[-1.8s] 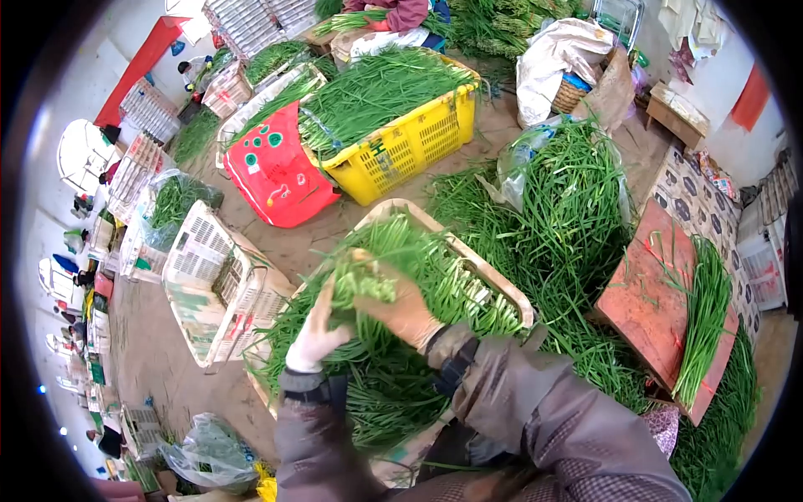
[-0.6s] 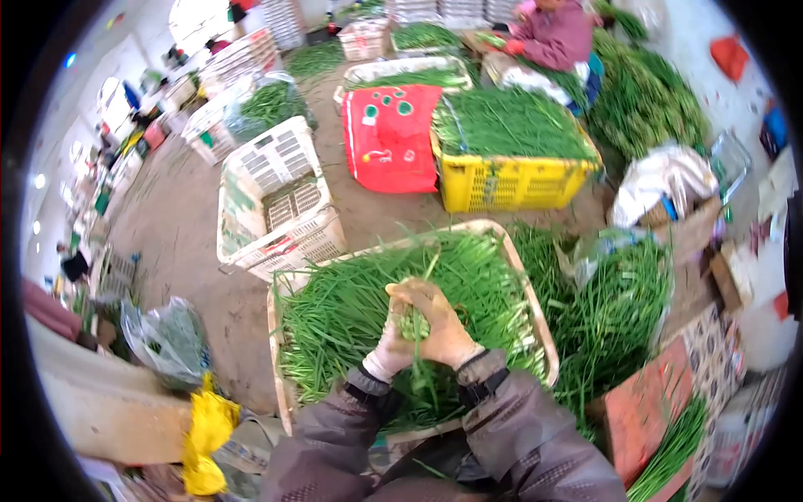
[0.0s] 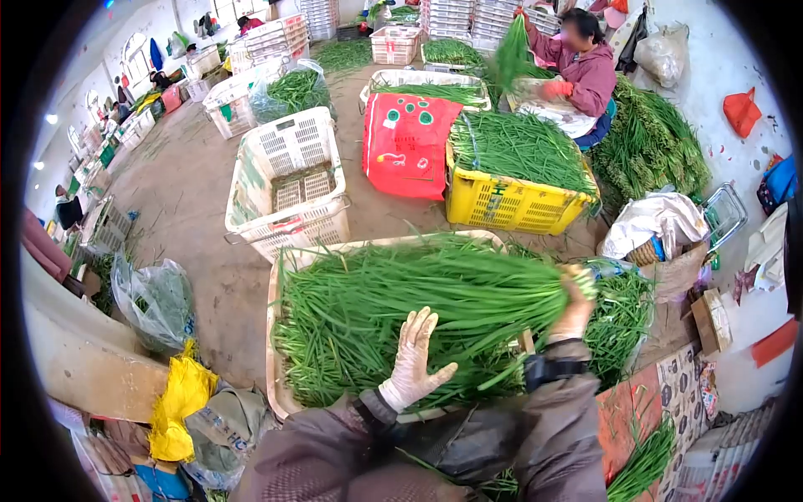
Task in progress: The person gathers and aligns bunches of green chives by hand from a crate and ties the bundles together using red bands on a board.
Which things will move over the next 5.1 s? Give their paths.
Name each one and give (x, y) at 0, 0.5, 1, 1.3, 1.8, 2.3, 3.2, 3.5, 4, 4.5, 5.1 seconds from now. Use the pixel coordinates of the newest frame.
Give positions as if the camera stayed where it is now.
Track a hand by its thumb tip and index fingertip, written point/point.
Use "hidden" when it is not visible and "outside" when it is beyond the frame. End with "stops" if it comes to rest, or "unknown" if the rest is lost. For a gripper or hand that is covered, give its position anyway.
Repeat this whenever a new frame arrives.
bunch of green chives: (464, 291) (571, 405) (591, 441) (596, 450) (645, 450) (694, 459) (686, 424) (680, 444) (601, 489) (519, 442) (510, 417)
left hand: (454, 366)/(434, 315) (536, 397)/(566, 437) (524, 461)/(538, 448) (559, 483)/(568, 478) (586, 501)/(609, 463) outside/(682, 456) (682, 450)/(688, 428) (686, 467)/(694, 435) outside/(634, 451) (518, 382)/(523, 371) (484, 357)/(489, 353)
right hand: (565, 277)/(573, 267) (570, 429)/(580, 421) outside outside/(639, 478) (620, 475)/(626, 449) (655, 480)/(669, 461) (670, 438)/(688, 420) (653, 461)/(675, 431) outside/(599, 467) outside/(554, 457) outside/(543, 477)

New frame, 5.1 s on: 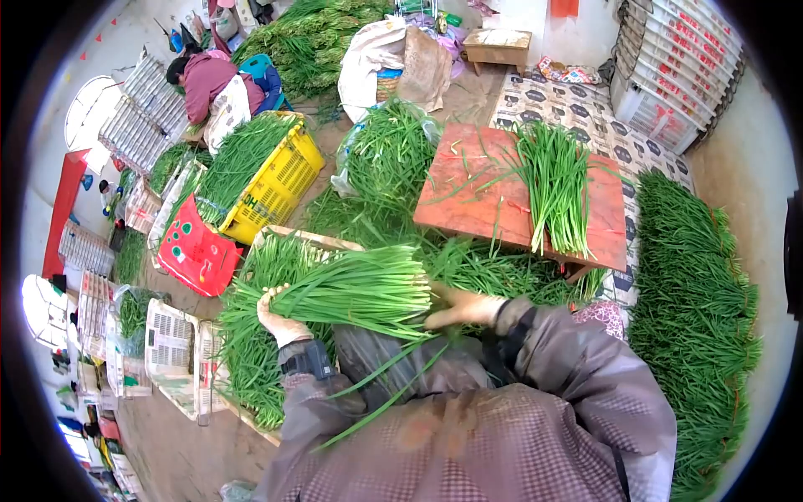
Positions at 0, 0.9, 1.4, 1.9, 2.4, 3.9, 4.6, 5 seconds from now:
bunch of green chives: (345, 294) (321, 321) (321, 319) (325, 323) (330, 322) (325, 323) (329, 318) (332, 314)
left hand: (265, 295)/(267, 289) (252, 314)/(246, 301) (252, 317)/(246, 304) (253, 316)/(248, 304) (260, 317)/(253, 304) (258, 316)/(255, 303) (259, 313)/(256, 302) (262, 308)/(259, 298)
right hand: (427, 320)/(419, 291) (407, 312)/(409, 319) (417, 300)/(423, 299) (397, 277)/(402, 276) (414, 274)/(415, 276) (425, 316)/(421, 315) (451, 301)/(454, 304) (406, 288)/(402, 286)

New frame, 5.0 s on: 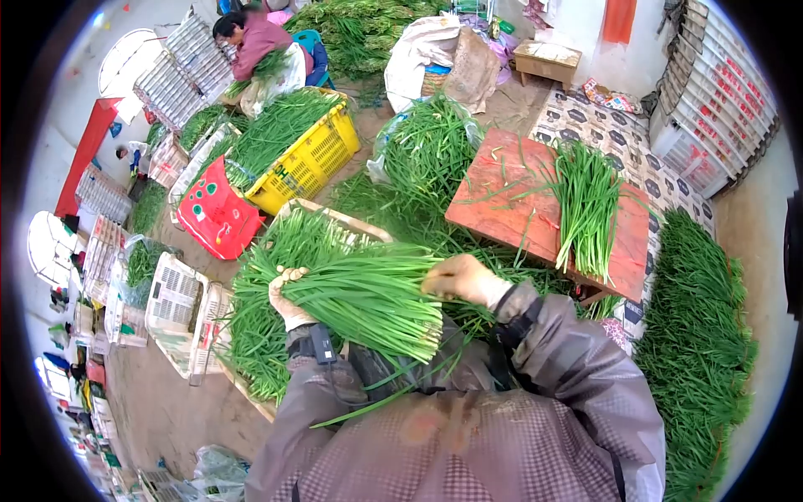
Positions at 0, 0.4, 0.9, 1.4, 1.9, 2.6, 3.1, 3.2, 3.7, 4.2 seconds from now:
bunch of green chives: (351, 296) (357, 292) (355, 281) (352, 278) (339, 282) (355, 278) (354, 276) (353, 276) (353, 276) (352, 290)
left hand: (282, 279)/(280, 268) (284, 278)/(285, 270) (281, 273)/(282, 270) (278, 272)/(278, 268) (280, 271)/(281, 266) (283, 278)/(283, 275) (286, 284)/(292, 278) (286, 287)/(292, 281) (285, 291)/(291, 284) (276, 293)/(277, 284)
right hand: (434, 282)/(429, 280) (451, 294)/(445, 282) (440, 308)/(440, 314) (496, 305)/(501, 296) (361, 288)/(352, 287) (435, 309)/(440, 307) (439, 312)/(435, 307) (454, 301)/(455, 301) (423, 292)/(418, 287) (449, 302)/(441, 299)

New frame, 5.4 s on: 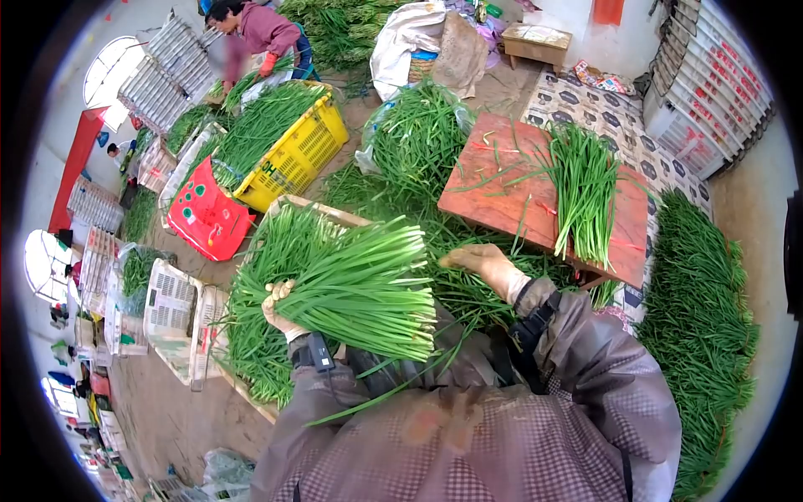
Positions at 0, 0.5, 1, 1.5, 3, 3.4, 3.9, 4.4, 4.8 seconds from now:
right hand: (453, 257)/(447, 261) (403, 257)/(401, 256) (484, 270)/(484, 249) (410, 256)/(410, 258) (405, 251)/(394, 251) (432, 324)/(423, 322) (410, 326)/(402, 304) (456, 296)/(455, 292) (425, 313)/(431, 322)

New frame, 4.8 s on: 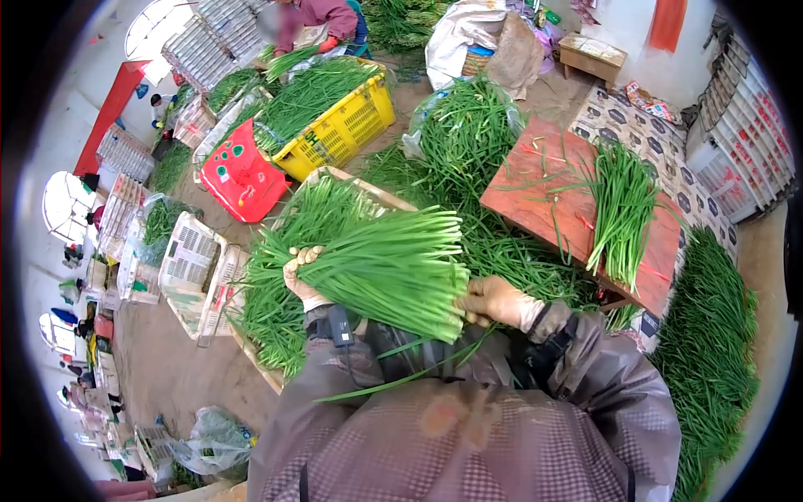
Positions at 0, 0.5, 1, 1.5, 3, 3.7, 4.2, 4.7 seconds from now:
bunch of green chives: (374, 269) (357, 274) (367, 280) (374, 289) (323, 294) (311, 292) (312, 289) (346, 231)
left hand: (293, 265)/(292, 251) (283, 271)/(278, 257) (279, 272)/(277, 258) (281, 277)/(280, 262) (274, 286)/(271, 273) (269, 280)/(265, 266) (266, 273)/(263, 257) (348, 180)/(359, 200)
right hand: (457, 305)/(460, 314) (481, 321)/(484, 327) (491, 225)/(483, 220) (460, 238)/(452, 234) (500, 262)/(505, 262) (465, 318)/(457, 303) (506, 281)/(505, 292) (404, 281)/(416, 151)

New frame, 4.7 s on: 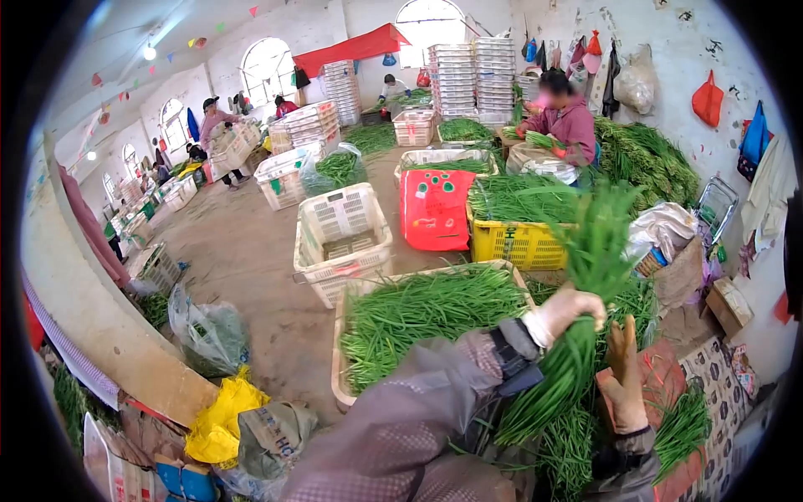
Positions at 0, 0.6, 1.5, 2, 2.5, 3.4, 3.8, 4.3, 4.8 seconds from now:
bunch of green chives: (575, 333) (665, 365) (698, 416) (698, 439) (698, 434) (691, 441) (689, 439) (689, 439) (713, 452)
left hand: (600, 308)/(596, 323) (691, 357)/(693, 305) (632, 415)/(629, 406) (586, 406)/(591, 405) (652, 445)/(656, 434) (613, 451)/(615, 444) (616, 443)/(609, 444) (610, 447)/(611, 447) (563, 397)/(562, 392)
right hand: (598, 380)/(633, 319) (651, 367)/(667, 342) (724, 417)/(734, 390) (728, 439)/(737, 417) (721, 432)/(731, 407) (720, 441)/(728, 423) (716, 438)/(723, 423) (714, 436)/(720, 422) unknown

